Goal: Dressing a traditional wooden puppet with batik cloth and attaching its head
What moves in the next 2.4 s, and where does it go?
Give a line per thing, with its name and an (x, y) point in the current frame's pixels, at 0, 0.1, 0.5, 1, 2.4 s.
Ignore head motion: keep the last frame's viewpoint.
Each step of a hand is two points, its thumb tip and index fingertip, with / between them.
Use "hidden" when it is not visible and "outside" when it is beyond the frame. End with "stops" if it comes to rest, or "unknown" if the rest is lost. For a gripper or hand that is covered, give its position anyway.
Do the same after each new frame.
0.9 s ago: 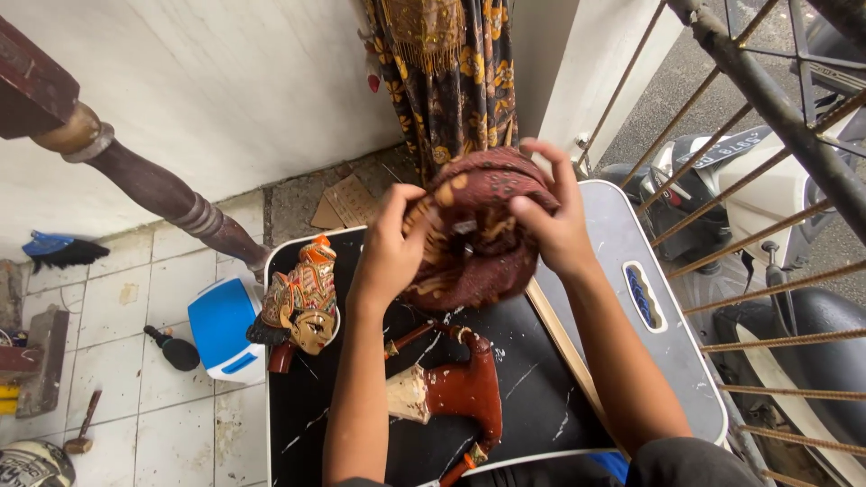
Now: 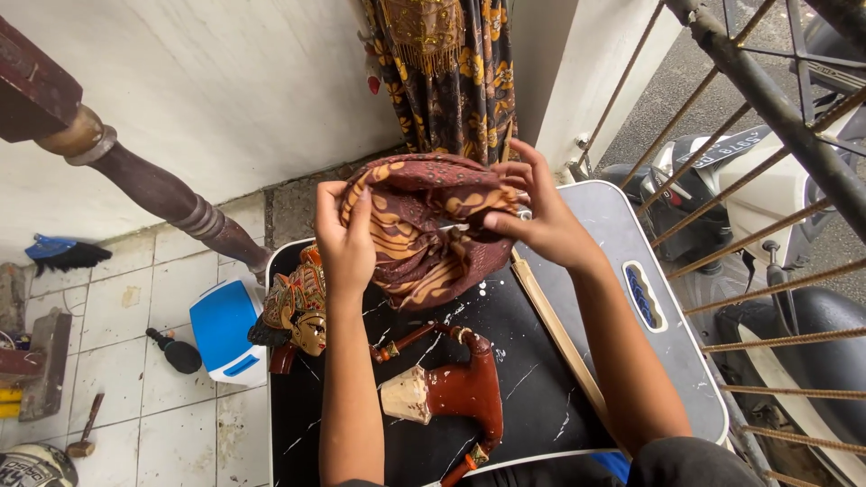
maroon batik cloth: (433, 227) (421, 229) (437, 226) (443, 242) (438, 267)
left hand: (361, 190)/(359, 196) (351, 188)/(353, 196) (364, 188)/(365, 198) (395, 241)/(366, 204) (421, 274)/(417, 251)
right hand: (479, 225)/(509, 140) (469, 238)/(516, 142) (488, 242)/(478, 176) (486, 243)/(496, 154) (456, 301)/(451, 272)

